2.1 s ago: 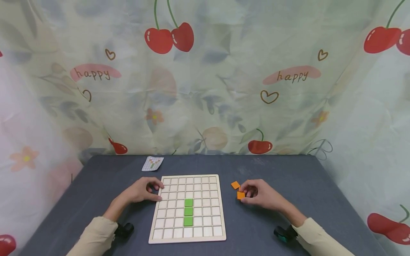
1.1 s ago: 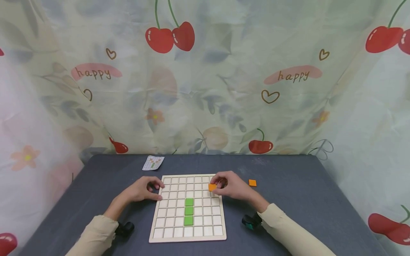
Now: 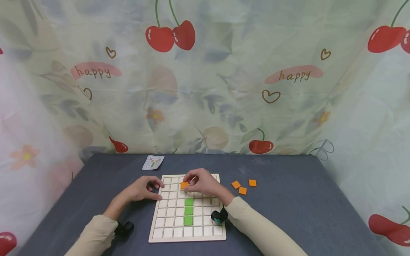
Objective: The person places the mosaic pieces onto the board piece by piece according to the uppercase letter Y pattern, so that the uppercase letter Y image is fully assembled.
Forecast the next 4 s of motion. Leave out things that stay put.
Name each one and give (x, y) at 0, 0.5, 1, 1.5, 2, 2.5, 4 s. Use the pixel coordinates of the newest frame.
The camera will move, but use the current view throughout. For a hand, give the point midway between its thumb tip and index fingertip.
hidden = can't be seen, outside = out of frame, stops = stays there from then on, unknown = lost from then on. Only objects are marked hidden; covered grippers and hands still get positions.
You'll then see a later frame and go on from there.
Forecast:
orange square mosaic tile: (184, 185) (177, 185) (174, 185) stops
right hand: (185, 184) (177, 183) (175, 184) (174, 184) (174, 185) (173, 184) (234, 180)

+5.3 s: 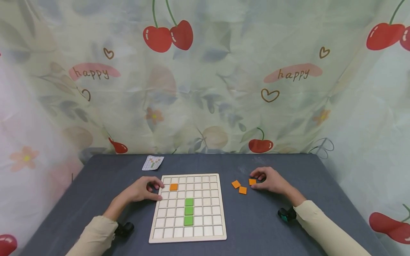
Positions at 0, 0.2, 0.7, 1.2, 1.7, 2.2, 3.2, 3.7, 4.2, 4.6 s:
orange square mosaic tile: (252, 182) (252, 182) (253, 182) (254, 180) (247, 180) (233, 181) (206, 186) (192, 190) (185, 190) (182, 192)
right hand: (249, 179) (249, 180) (250, 180) (251, 179) (243, 179) (230, 180) (204, 184) (190, 189) (183, 190) (181, 190)

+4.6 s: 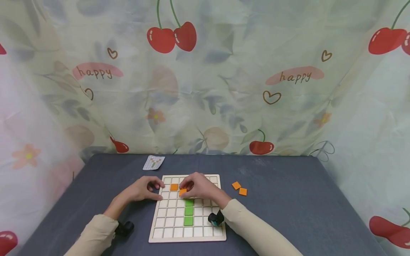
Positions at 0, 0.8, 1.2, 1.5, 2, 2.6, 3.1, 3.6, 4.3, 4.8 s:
right hand: (181, 191) (180, 192) (180, 192) (181, 190) (195, 186) (216, 186) (231, 185) (242, 185) (241, 189) (241, 189)

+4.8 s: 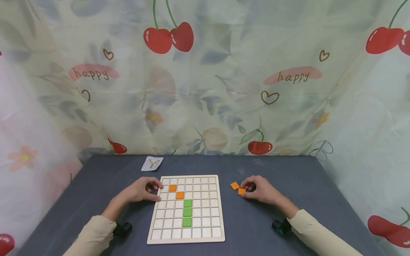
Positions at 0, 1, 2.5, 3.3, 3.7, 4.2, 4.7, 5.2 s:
orange square mosaic tile: (242, 191) (243, 186) (219, 194) (207, 193) (201, 192) (197, 194) stops
right hand: (240, 190) (242, 187) (217, 191) (205, 192) (199, 191) (196, 192) stops

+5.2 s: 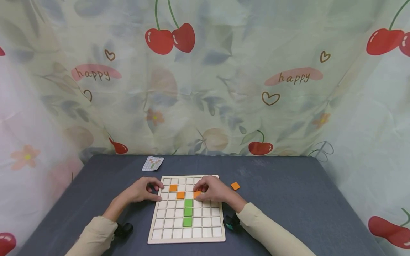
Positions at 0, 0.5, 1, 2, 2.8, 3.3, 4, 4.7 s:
right hand: (195, 192) (196, 192) (207, 189) (229, 185) (233, 184) stops

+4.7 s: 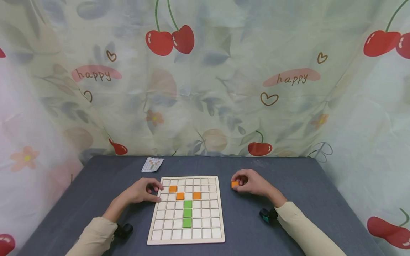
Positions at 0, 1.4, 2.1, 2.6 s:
orange square mosaic tile: (235, 184) (212, 185) (207, 185) (205, 187)
right hand: (232, 183) (209, 183) (205, 184) (203, 185)

